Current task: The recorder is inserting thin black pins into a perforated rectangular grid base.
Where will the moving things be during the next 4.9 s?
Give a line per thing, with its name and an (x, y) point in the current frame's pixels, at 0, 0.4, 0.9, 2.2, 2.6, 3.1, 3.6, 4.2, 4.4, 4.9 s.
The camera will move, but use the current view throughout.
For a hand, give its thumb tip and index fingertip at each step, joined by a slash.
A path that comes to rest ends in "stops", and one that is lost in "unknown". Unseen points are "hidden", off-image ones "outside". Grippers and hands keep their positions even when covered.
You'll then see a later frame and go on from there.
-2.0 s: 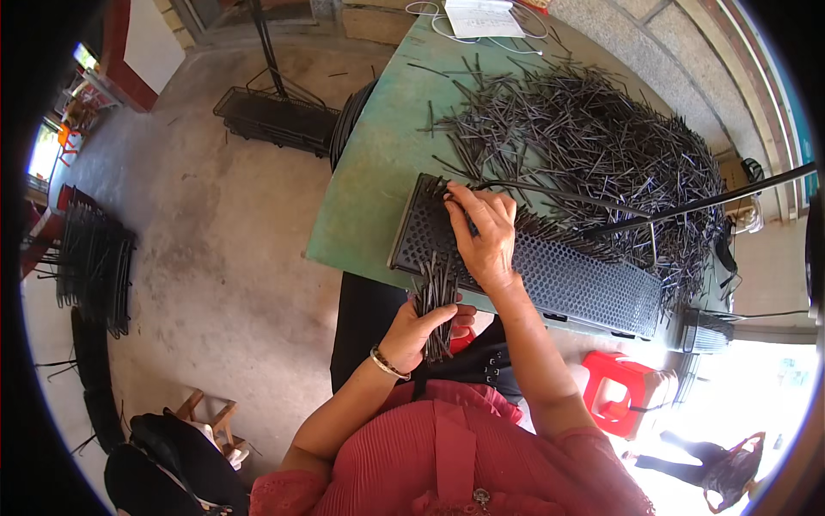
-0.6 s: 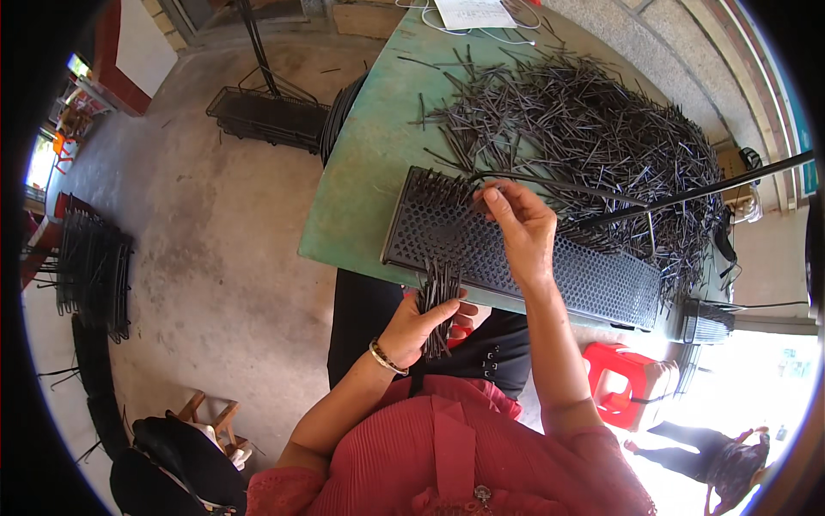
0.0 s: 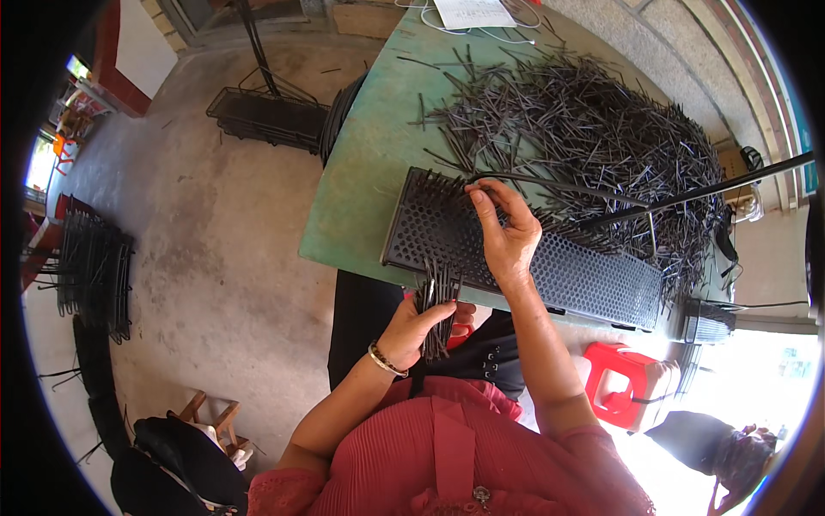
right hand: (477, 197)/(481, 183) (467, 201)/(473, 187) (462, 208)/(466, 193) (512, 192)/(513, 185) (507, 201)/(514, 192) (488, 207)/(494, 195) (483, 213)/(487, 201) (484, 204)/(482, 185) stops

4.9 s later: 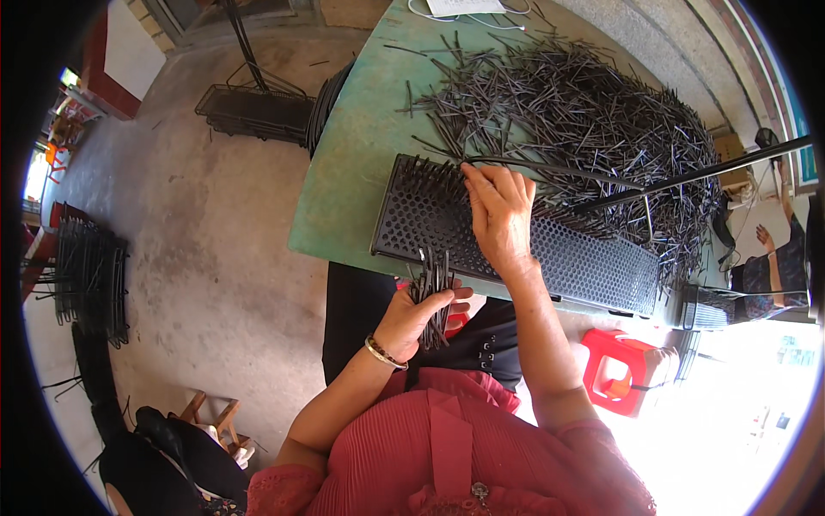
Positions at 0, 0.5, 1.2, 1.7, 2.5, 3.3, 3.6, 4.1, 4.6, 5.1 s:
right hand: (471, 190)/(468, 167) (455, 254)/(455, 240) (510, 178)/(513, 171) (512, 183)/(515, 177) (511, 185)/(516, 179) (504, 179)/(508, 175) (494, 184)/(500, 176) (484, 191)/(489, 176) (481, 193)/(485, 172) (479, 192)/(479, 172)

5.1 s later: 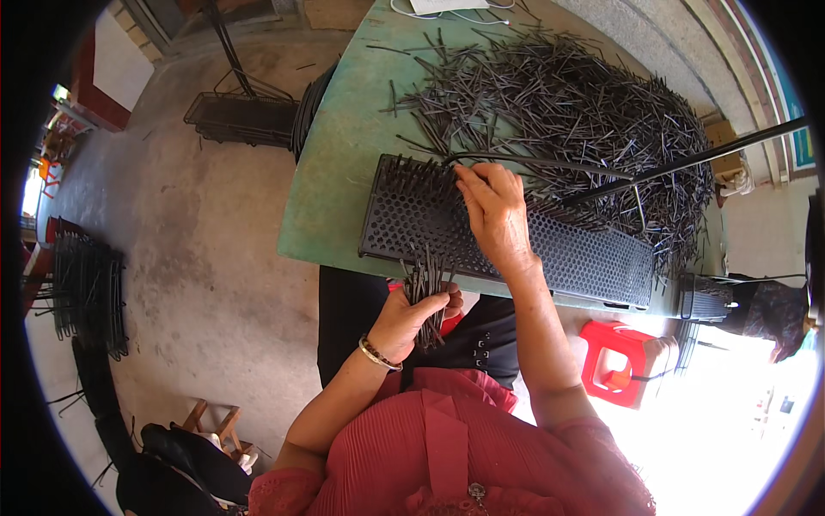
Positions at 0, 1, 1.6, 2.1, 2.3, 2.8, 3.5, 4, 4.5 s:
right hand: (464, 189)/(463, 169) (477, 177)/(474, 171) (454, 185)/(461, 169) (448, 191)/(452, 171) (440, 193)/(438, 173) (465, 200)/(466, 186) (445, 201)/(443, 183) (447, 271)/(446, 268) (491, 182)/(490, 176)

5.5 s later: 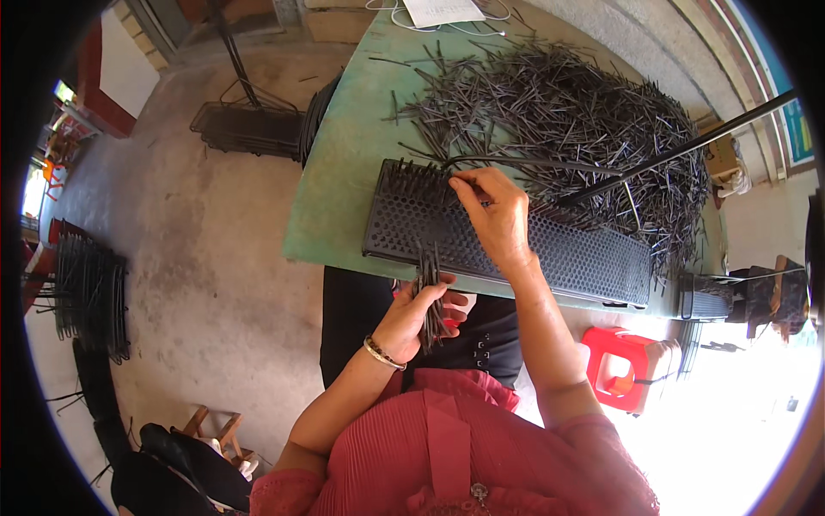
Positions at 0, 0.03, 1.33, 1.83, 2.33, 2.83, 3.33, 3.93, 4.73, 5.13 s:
bundle of thin black pins: (429, 294) (428, 294) (428, 294) (424, 290) (414, 291) (388, 288) (395, 291) stops
small bunch of black pins: hidden hidden hidden hidden (417, 257) (410, 187) (399, 178) (398, 181) (404, 180) (406, 188)
left hand: (442, 289)/(451, 283) (442, 288)/(451, 282) (442, 289)/(451, 281) (435, 284)/(446, 281) (427, 286)/(441, 280) (401, 277)/(414, 268) (410, 284)/(422, 274) stops
right hand: (457, 183)/(461, 177) (458, 183)/(462, 177) (456, 194)/(461, 177) (460, 197)/(469, 177) (415, 248)/(414, 247) (425, 172)/(423, 172) (410, 177)/(411, 166) (405, 181)/(406, 170) (406, 183)/(408, 171) (397, 185)/(396, 175)

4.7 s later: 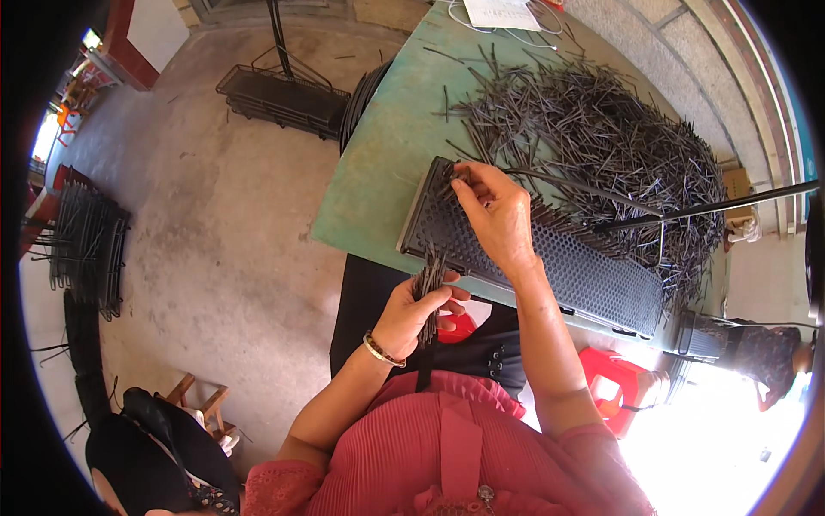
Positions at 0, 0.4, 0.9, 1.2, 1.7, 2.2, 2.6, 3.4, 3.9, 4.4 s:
small bunch of black pins: (459, 182) (461, 191) (451, 195) (470, 193) (477, 192) (457, 188) (474, 176) hidden hidden hidden
right hand: (460, 185)/(463, 174) (452, 186)/(453, 176) (441, 190)/(444, 178) (459, 188)/(462, 177) (468, 185)/(469, 175) (460, 186)/(459, 173) (480, 181)/(483, 170) (459, 189)/(466, 176) (455, 202)/(456, 182) (465, 254)/(460, 247)

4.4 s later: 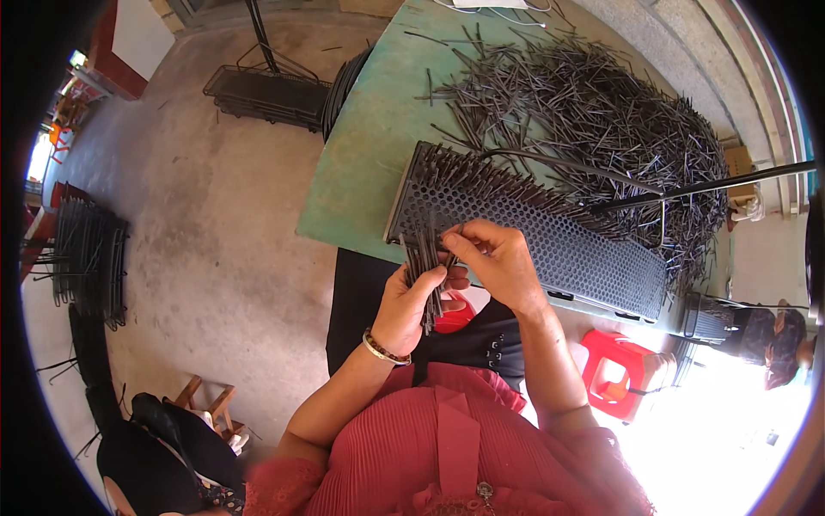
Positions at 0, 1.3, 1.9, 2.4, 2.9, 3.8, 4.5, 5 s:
small bunch of black pins: hidden hidden (448, 241) (475, 180) (472, 180) (481, 176) hidden hidden
right hand: (452, 242)/(448, 235) (459, 178)/(461, 163) (448, 232)/(455, 220) (493, 168)/(495, 160) (468, 182)/(477, 168) (471, 182)/(495, 152) (472, 186)/(479, 168) (458, 245)/(459, 237)

